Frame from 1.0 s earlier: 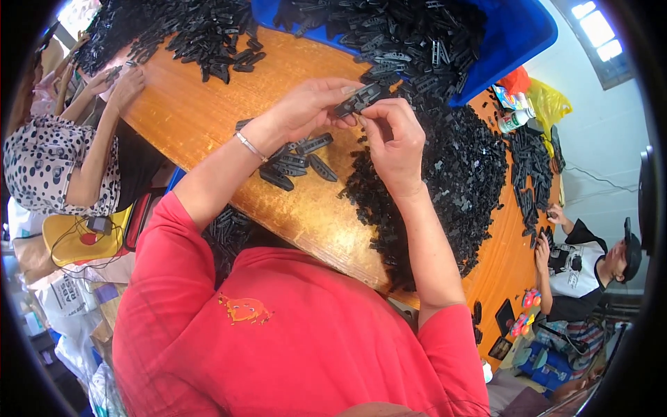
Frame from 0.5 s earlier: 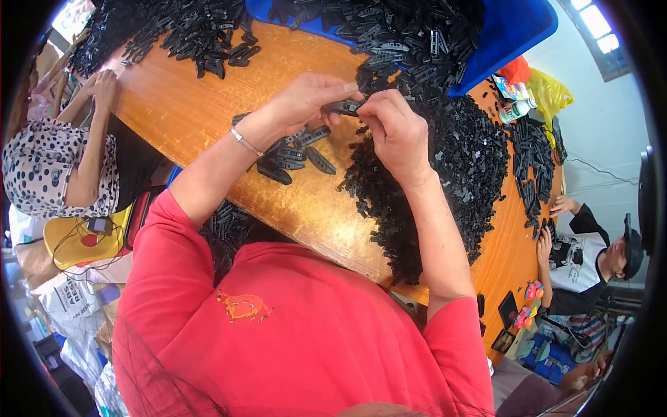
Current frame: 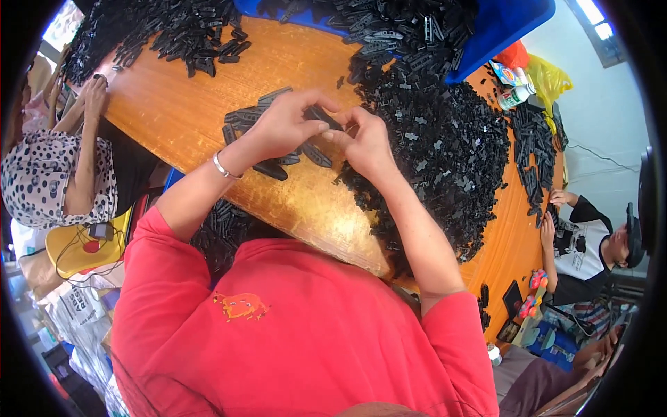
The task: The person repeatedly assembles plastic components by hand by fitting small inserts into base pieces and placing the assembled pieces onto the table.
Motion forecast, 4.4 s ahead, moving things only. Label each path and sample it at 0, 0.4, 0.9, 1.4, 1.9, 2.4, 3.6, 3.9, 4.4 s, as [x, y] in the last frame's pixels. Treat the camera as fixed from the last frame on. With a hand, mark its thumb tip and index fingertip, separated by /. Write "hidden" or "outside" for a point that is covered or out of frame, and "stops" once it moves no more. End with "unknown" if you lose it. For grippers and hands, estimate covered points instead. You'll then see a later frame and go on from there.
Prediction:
black oblong plastic base piece: [326, 118] [263, 113] [273, 100] hidden hidden hidden hidden hidden hidden
black oblong plastic base piece: hidden hidden hidden hidden [351, 85] [345, 85] [332, 107] [331, 121] [262, 110]
left hand: [321, 127]/[332, 111] [270, 117]/[273, 109] [330, 62]/[332, 56] [350, 69]/[359, 66] [348, 94]/[352, 78] [344, 81]/[358, 76] [339, 108]/[344, 106] [323, 130]/[331, 114] [263, 116]/[267, 104]
right hand: [324, 136]/[339, 129] [334, 98]/[340, 94] [336, 100]/[337, 95] [337, 128]/[341, 118] [362, 102]/[372, 97] [356, 103]/[365, 98] [348, 123]/[352, 113] [329, 137]/[343, 125] [346, 91]/[351, 81]

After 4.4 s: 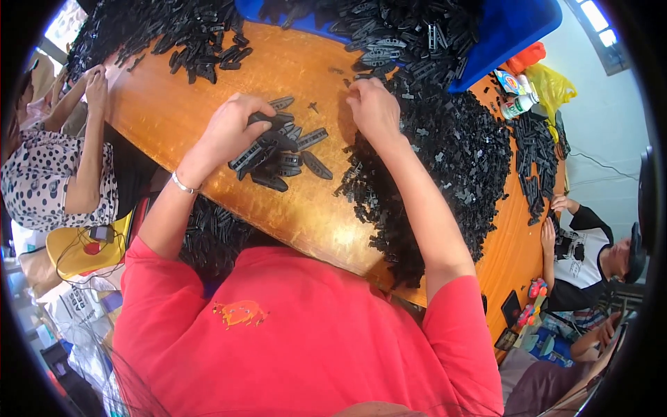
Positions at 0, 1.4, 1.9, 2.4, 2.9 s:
black oblong plastic base piece: hidden hidden [371, 97] [366, 101] [353, 116]
left hand: [264, 127]/[268, 114] [366, 68]/[361, 66] [366, 97]/[379, 86] [358, 86]/[372, 88] [358, 98]/[364, 108]
right hand: [348, 101]/[353, 91] [371, 130]/[376, 128] [383, 114]/[391, 113] [377, 117]/[382, 114] [371, 126]/[372, 121]

